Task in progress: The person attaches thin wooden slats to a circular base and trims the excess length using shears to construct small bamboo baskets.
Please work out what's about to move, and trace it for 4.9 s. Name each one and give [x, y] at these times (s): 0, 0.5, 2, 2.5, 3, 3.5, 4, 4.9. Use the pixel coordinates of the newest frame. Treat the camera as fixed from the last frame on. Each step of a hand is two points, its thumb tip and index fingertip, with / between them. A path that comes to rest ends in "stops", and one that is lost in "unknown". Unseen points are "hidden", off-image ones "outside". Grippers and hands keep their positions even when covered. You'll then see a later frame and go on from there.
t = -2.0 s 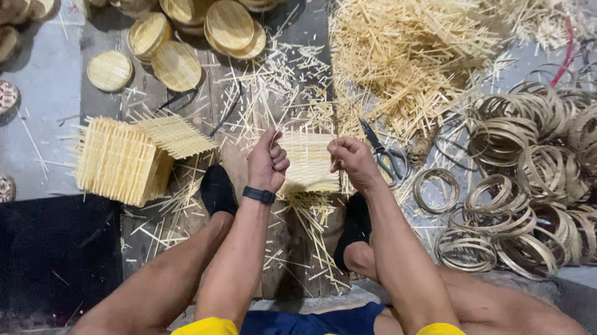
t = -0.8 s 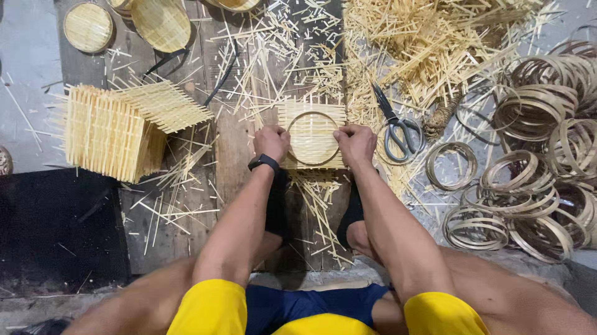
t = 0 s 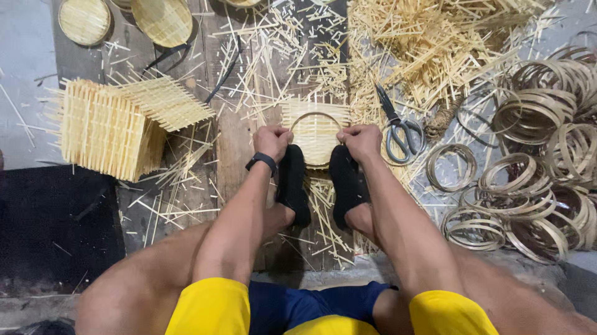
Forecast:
thin bamboo ring: [316, 139] [317, 139] hidden [314, 145] [315, 131] [324, 134] [324, 126] [326, 135]
wooden block on round base: hidden hidden [314, 127] [309, 149] [310, 138] [320, 142] [320, 134] [324, 140]
large dark shears: [397, 125] [397, 125] [397, 125] [386, 131] [388, 127] [390, 131] [375, 156] [362, 139]
left hand: [289, 134]/[287, 132] [304, 123]/[303, 115] [309, 137]/[310, 123] [320, 159]/[306, 133] [327, 144]/[324, 125] [333, 151]/[325, 122] [337, 143]/[323, 118] [327, 150]/[330, 119]
right hand: [339, 136]/[346, 133] [317, 155]/[316, 170] [445, 96]/[459, 104] [388, 159]/[403, 148] [426, 161]/[434, 155] [393, 153]/[408, 137] [374, 164]/[386, 156] [374, 149]/[387, 144]

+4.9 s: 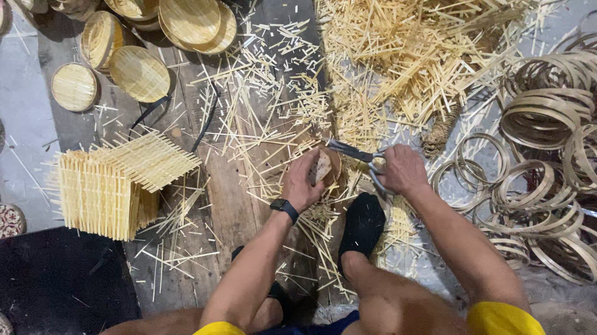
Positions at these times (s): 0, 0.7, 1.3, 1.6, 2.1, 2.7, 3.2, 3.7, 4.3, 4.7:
thin bamboo ring: [315, 167] [311, 167] [316, 169] [311, 169] [312, 170] [308, 170] [308, 169] [311, 175] [318, 184] [312, 176]
wooden block on round base: [319, 167] [313, 167] [316, 171] [312, 169] [313, 170] [313, 171] [310, 170] [313, 179] stops
large dark shears: [365, 158] [362, 160] [360, 160] [365, 158] [361, 160] [350, 158] [352, 159] [393, 141] [399, 148] [399, 148]
left hand: [318, 182]/[317, 150] [323, 178]/[317, 156] [317, 192]/[327, 168] [319, 183]/[304, 149] [312, 185]/[316, 157] [321, 183]/[314, 159] [311, 188]/[322, 166] [298, 153]/[295, 152] [302, 160]/[300, 159] [295, 186]/[299, 183]
right hand: [377, 170]/[392, 162] [376, 170]/[387, 161] [362, 169]/[383, 157] [373, 166]/[389, 154] [365, 172]/[386, 157] [363, 168]/[378, 157] [366, 167]/[378, 159] [381, 172]/[402, 151] [335, 172]/[335, 177] [332, 181]/[333, 185]

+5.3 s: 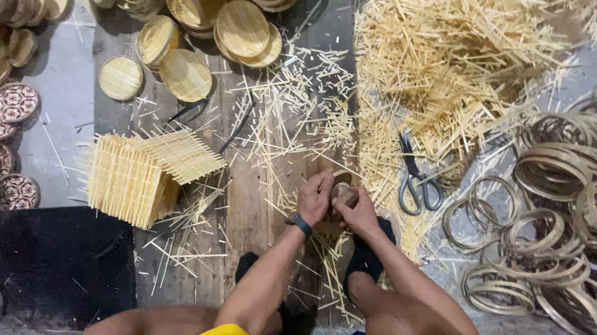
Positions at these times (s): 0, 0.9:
wooden block on round base: [343, 196] [352, 210]
left hand: [331, 178]/[331, 170] [242, 126]/[246, 127]
right hand: [336, 202]/[347, 191] [358, 203]/[357, 200]

